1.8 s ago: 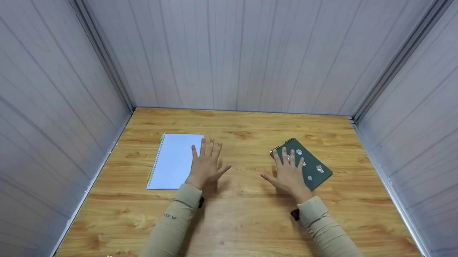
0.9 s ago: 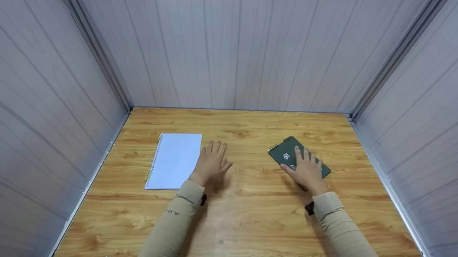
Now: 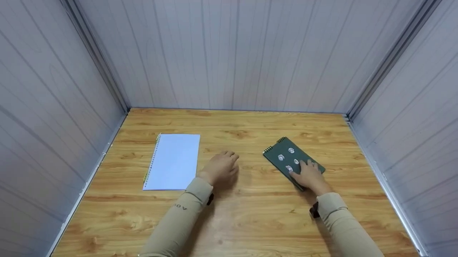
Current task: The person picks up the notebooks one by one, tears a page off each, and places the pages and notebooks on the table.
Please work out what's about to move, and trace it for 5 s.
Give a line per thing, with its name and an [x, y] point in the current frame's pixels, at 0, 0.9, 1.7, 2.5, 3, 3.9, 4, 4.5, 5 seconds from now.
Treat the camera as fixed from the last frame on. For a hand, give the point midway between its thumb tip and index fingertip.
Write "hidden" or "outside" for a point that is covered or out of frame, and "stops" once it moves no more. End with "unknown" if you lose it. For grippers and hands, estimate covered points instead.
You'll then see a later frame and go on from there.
dark green spiral notebook with stickers: [293, 163] [268, 172] [267, 178] [268, 180] [268, 180] [269, 178] [270, 177] [269, 174] [266, 175]
left hand: [237, 159] [245, 175] [246, 188] [254, 191] [253, 191] [255, 191] [258, 190] [263, 174] [254, 169]
right hand: [294, 165] [271, 175] [270, 180] [279, 166] [282, 162] [289, 165] [289, 162] [281, 152] [276, 150]

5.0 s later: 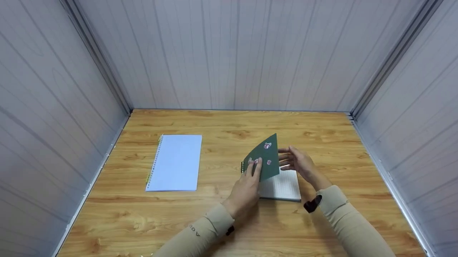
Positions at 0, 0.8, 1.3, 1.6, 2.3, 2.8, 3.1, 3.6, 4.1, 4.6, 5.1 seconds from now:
left hand: [256, 170] [241, 159] [220, 155] [218, 169] [216, 175] [246, 170] [253, 173] stops
right hand: [278, 150] [266, 179] [280, 176] [284, 177] [285, 176] [298, 169] [300, 171] [300, 170] [299, 170] [301, 167] [307, 171]

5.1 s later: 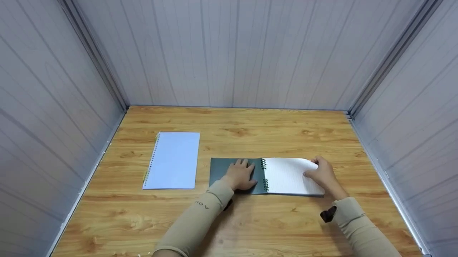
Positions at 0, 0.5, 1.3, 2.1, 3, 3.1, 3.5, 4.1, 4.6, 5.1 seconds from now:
white notebook page: [293, 176] [293, 174] [293, 175] [295, 173] [294, 178] [295, 178] [295, 181] [298, 185] [300, 186] [302, 188]
right hand: [306, 170] [307, 170] [308, 177] [307, 167] [307, 186] [307, 186] [308, 187] [315, 191] [317, 196] [318, 197]

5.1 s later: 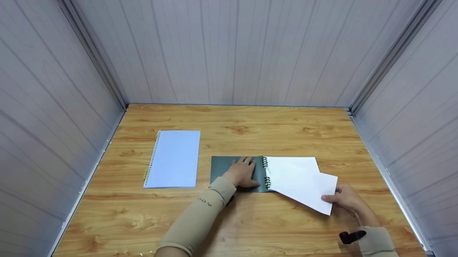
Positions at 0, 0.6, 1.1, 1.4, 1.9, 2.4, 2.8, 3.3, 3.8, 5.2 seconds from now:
white notebook page: [303, 186] [322, 180] [325, 157] [332, 143] [337, 143] [333, 148] stops
right hand: [319, 195] [335, 186] [343, 165] [345, 155] [345, 152] [345, 163] [346, 160] [325, 150] [301, 162] [295, 181]

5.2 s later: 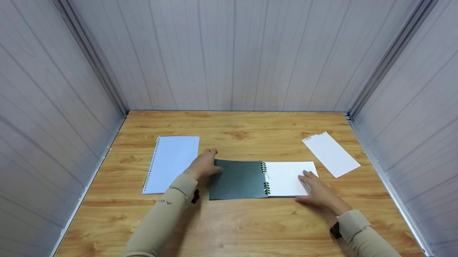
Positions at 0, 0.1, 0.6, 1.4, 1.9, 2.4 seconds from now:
dark green spiral notebook with stickers: [265, 179] [265, 179] [265, 178] [276, 178] [289, 179] [291, 177]
left hand: [218, 159] [217, 156] [219, 157] [248, 160] [274, 156] [290, 155]
right hand: [294, 186] [294, 186] [294, 186] [294, 184] [287, 152] [288, 139]

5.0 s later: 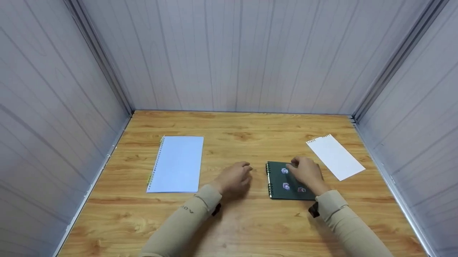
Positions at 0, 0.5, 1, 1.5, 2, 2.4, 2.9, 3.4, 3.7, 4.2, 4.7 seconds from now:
light blue spiral notebook: [176, 163] [176, 163] [178, 164] [187, 165] [215, 169] [229, 173] [233, 175] stops
left hand: [249, 170] [208, 162] [180, 166] [190, 171] [216, 176] [226, 179] [228, 183] stops
right hand: [287, 163] [262, 170] [249, 176] [242, 175] [236, 178] [235, 183] [237, 185] [248, 176] [247, 174] [247, 170] [247, 170]

